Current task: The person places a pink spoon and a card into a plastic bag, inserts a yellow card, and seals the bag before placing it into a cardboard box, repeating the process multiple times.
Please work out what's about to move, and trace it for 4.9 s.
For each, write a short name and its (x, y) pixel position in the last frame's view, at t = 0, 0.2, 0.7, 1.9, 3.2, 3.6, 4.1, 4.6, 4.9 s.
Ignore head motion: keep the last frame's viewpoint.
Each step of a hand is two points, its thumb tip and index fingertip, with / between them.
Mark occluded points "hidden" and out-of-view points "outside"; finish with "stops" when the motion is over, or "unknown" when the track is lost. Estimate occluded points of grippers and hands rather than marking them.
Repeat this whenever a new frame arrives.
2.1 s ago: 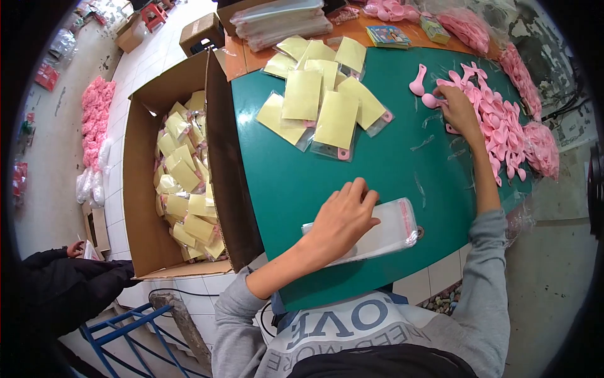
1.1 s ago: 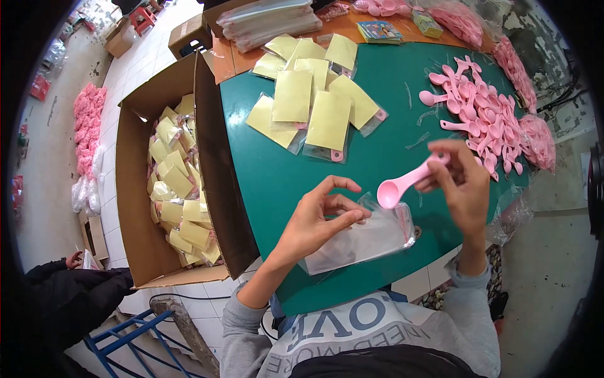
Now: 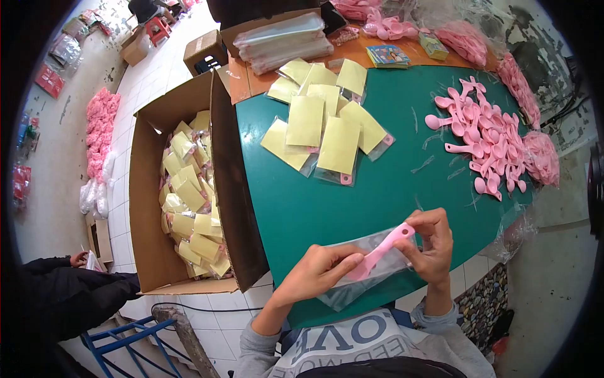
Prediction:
pink plastic spoon: (379, 252) (364, 257) (335, 272) (332, 271) (350, 278) (352, 283) (379, 206) (367, 235) (359, 251)
clear plastic bag: (363, 267) (352, 269) (347, 253) (344, 259) (358, 273) (358, 277) (385, 219) (354, 222) (350, 236)
picture card with yellow back: (387, 54) (387, 54) (387, 54) (391, 237) (357, 270) (354, 275) (379, 208) (353, 216) (349, 232)
left hand: (361, 257)/(366, 254) (353, 248)/(363, 249) (346, 235)/(362, 238) (349, 236)/(357, 242) (340, 280)/(337, 240) (338, 281)/(337, 242) (328, 252)/(325, 225) (339, 276)/(332, 237) (335, 276)/(327, 239)
right hand: (392, 247)/(408, 221) (391, 280)/(390, 234) (404, 184)/(395, 186) (417, 226)/(414, 211) (379, 270)/(391, 263) (381, 276)/(387, 269) (393, 251)/(398, 232) (351, 280)/(353, 269) (345, 296)/(348, 287)

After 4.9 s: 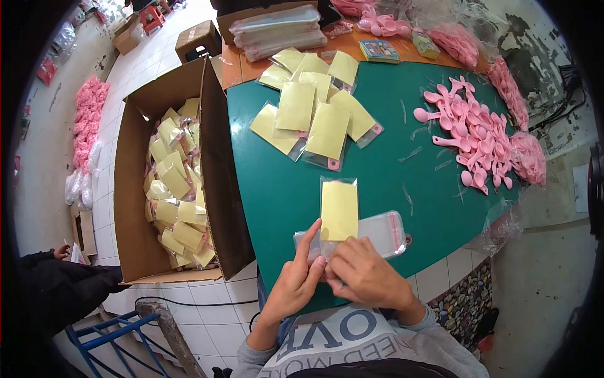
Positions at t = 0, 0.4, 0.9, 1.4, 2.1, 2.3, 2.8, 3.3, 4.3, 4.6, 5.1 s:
pink plastic spoon: (348, 234) (340, 251) (348, 251) (353, 261) (344, 213) (341, 199) (333, 164) hidden hidden hidden hidden
clear plastic bag: (339, 219) (328, 236) (334, 238) (335, 232) (332, 235) (330, 235) (316, 128) (301, 83) stops
picture card with yellow back: (339, 211) (327, 219) (332, 220) (336, 230) (332, 234) (331, 233) (314, 120) (300, 79) stops
pink plastic spoon: (428, 115) (428, 115) (428, 115) (428, 115) (428, 115) (428, 115) (428, 115) (437, 113) (425, 180) (413, 215) (413, 199)
clear plastic bag: (371, 233) (371, 233) (371, 233) (371, 233) (371, 233) (371, 233) (371, 233) (371, 233) (354, 230) stops
sealed packet with yellow card: (327, 134) (327, 134) (327, 134) (327, 134) (327, 134) (327, 134) (337, 124) (331, 87) stops
sealed packet with yellow card: (355, 117) (355, 117) (355, 117) (355, 117) (355, 117) (355, 117) (355, 117) (359, 94) stops
sealed packet with yellow card: (275, 131) (275, 131) (275, 131) (275, 131) (275, 131) (275, 131) (275, 131) (267, 92) (271, 96) stops
sealed packet with yellow card: (294, 108) (294, 108) (294, 108) (294, 108) (294, 108) (294, 108) (294, 108) (278, 73) stops
sealed packet with yellow card: (343, 69) (343, 69) (343, 69) (343, 69) (343, 69) (343, 69) (343, 69) (350, 59) stops
sealed packet with yellow card: (315, 83) (315, 83) (315, 83) (315, 83) (315, 83) (315, 83) (315, 83) (318, 54) stops
left hand: (323, 260)/(315, 222) (309, 259)/(322, 242) (315, 266)/(332, 252) (325, 273)/(323, 265) (326, 269)/(319, 262) (325, 270)/(320, 252) (331, 176)/(336, 143) (336, 134)/(337, 117) (358, 214)/(357, 209) (355, 215)/(351, 212) (359, 216)/(351, 195)
right hand: (334, 282)/(336, 272) (398, 313)/(395, 303) (377, 251)/(377, 230) (359, 265)/(361, 259) (356, 252)/(362, 251) (353, 253)/(353, 235) (429, 129)/(422, 121) (444, 112)/(445, 108) (442, 178)/(442, 158) (425, 209)/(428, 205) (432, 193)/(444, 182)

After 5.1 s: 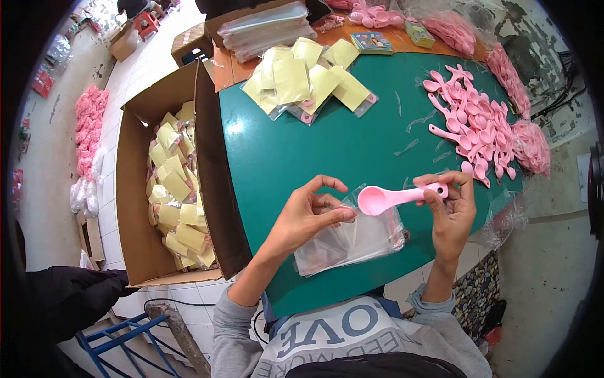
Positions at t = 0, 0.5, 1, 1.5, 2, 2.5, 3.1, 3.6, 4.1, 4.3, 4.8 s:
pink plastic spoon: (401, 197) (375, 221) (356, 222) (305, 244) (287, 208) (301, 220) (311, 216) (319, 210) (341, 215) (349, 223) (339, 240)
clear plastic bag: (340, 232) (348, 241) (350, 240) (333, 261) (303, 203) (317, 204) (326, 206) (330, 199) (349, 210) (358, 217) (347, 237)
picture card with yellow back: (371, 42) (371, 42) (371, 42) (371, 42) (371, 38) (357, 106) (376, 162) (374, 175) (372, 192) (367, 205) (340, 228)
left hand: (351, 214)/(343, 192) (353, 226)/(354, 214) (336, 235)/(348, 233) (295, 245)/(345, 229) (293, 186)/(316, 209) (314, 182)/(339, 192) (326, 182)/(340, 191) (329, 182)/(342, 187) (350, 194)/(362, 175) (361, 206)/(357, 156) (322, 235)/(301, 184)
right hand: (425, 189)/(438, 177) (390, 210)/(400, 186) (474, 131)/(465, 126) (418, 70)/(418, 69) (388, 35)/(393, 36) (378, 93)/(374, 88) (403, 163)/(395, 148) (401, 170)/(390, 156) (395, 191)/(387, 177) (373, 212)/(370, 196) (367, 235)/(363, 223)

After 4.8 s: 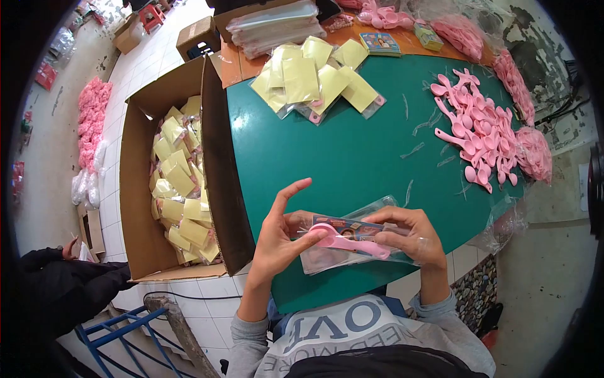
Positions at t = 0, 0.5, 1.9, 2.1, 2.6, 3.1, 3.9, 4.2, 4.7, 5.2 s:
pink plastic spoon: (348, 243) (352, 240) (343, 241) (342, 245) (347, 241) (352, 254) (353, 253) (353, 251) (351, 253) (310, 124)
clear plastic bag: (354, 238) (355, 234) (339, 222) (338, 225) (342, 228) (344, 237) (338, 226) (337, 224) (334, 226) (288, 118)
picture card with yellow back: (347, 230) (343, 229) (338, 209) (337, 212) (339, 208) (343, 220) (337, 222) (335, 221) (333, 223) (284, 115)
left hand: (329, 236)/(309, 184) (328, 237)/(316, 192) (321, 266)/(313, 230) (324, 261)/(320, 225) (331, 261)/(345, 252) (329, 270)/(329, 257) (334, 265)/(331, 263) (331, 262)/(322, 254) (329, 261)/(324, 238) (359, 210)/(352, 196)
right hand: (373, 237)/(369, 224) (394, 251)/(382, 227) (334, 285)/(335, 277) (348, 296)/(348, 289) (442, 177)/(437, 157) (365, 264)/(367, 254) (369, 247)/(368, 248) (367, 243)/(368, 241) (365, 244)/(359, 224) (454, 138)/(451, 127)

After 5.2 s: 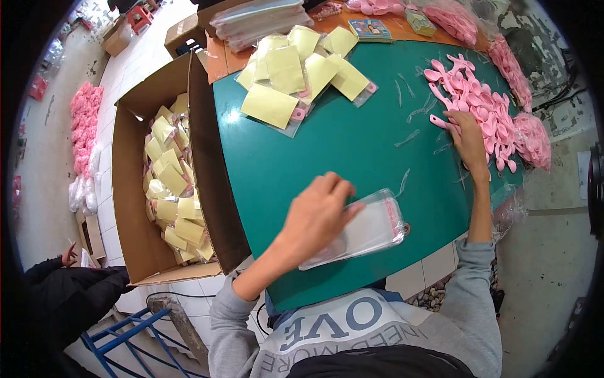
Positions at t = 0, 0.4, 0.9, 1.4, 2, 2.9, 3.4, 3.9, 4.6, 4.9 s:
pink plastic spoon: (444, 125) (464, 130) (409, 198) (402, 191) (411, 185) (403, 173) (377, 185) (318, 184) (301, 194) (297, 206)
clear plastic bag: (363, 227) (362, 220) (347, 205) (340, 234) (338, 227) (339, 213) (352, 202) (326, 164) (310, 161) (306, 175)
picture card with yellow back: (370, 29) (370, 29) (370, 29) (370, 29) (370, 29) (370, 29) (370, 29) (370, 29) (372, 24) (357, 63)
left hand: (352, 203)/(344, 189) (360, 210)/(356, 197) (333, 193)/(336, 181) (347, 211)/(341, 181) (343, 203)/(332, 167) (351, 197)/(339, 162) (357, 189)/(352, 157) (317, 139)/(335, 145) (317, 165)/(333, 167) (311, 164)/(328, 169)
right hand: (451, 125)/(447, 113) (458, 123)/(456, 109) (427, 184)/(433, 170) (436, 179)/(447, 164) (441, 177)/(455, 160) (430, 159)/(439, 141) (398, 162)/(405, 142) (390, 152)/(342, 128) (387, 19)/(392, 19) (378, 49)/(374, 43)

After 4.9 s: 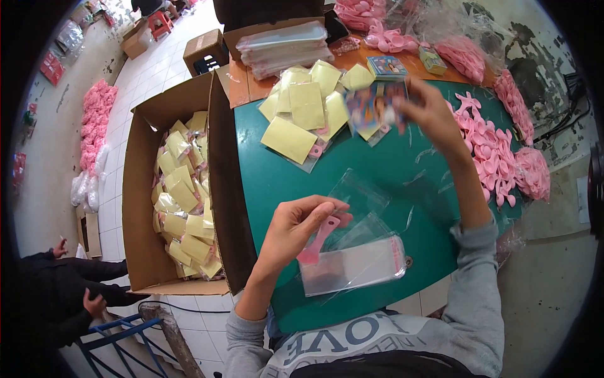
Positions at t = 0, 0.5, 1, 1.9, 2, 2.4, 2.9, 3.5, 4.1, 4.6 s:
pink plastic spoon: (319, 240) (326, 250) (354, 278) (353, 268) (352, 267) (352, 263) (349, 278) (342, 278) (350, 288) (348, 291)
clear plastic bag: (335, 217) (339, 231) (365, 268) (354, 254) (337, 251) (335, 251) (330, 259) (329, 265) stops
picture card with yellow back: (376, 106) (389, 211) (368, 262) (344, 243) (334, 240) (331, 239) (330, 250) (326, 249) (329, 261) (328, 263)
left hand: (332, 203)/(345, 207) (343, 213)/(353, 218) (371, 264)/(370, 222) (323, 281)/(304, 243) (320, 287)/(308, 252) (326, 303)/(321, 273) (327, 296)/(323, 266) (324, 293)/(331, 277) (328, 306)/(328, 298) (328, 300)/(320, 294)
right hand: (398, 97)/(393, 90) (413, 206)/(412, 190) (381, 267)/(388, 255) (368, 278)/(372, 260) (354, 300)/(351, 275) (350, 306)/(349, 298) (340, 315)/(339, 307) (472, 171)/(471, 159) (357, 299)/(360, 290) (354, 285)/(361, 283)

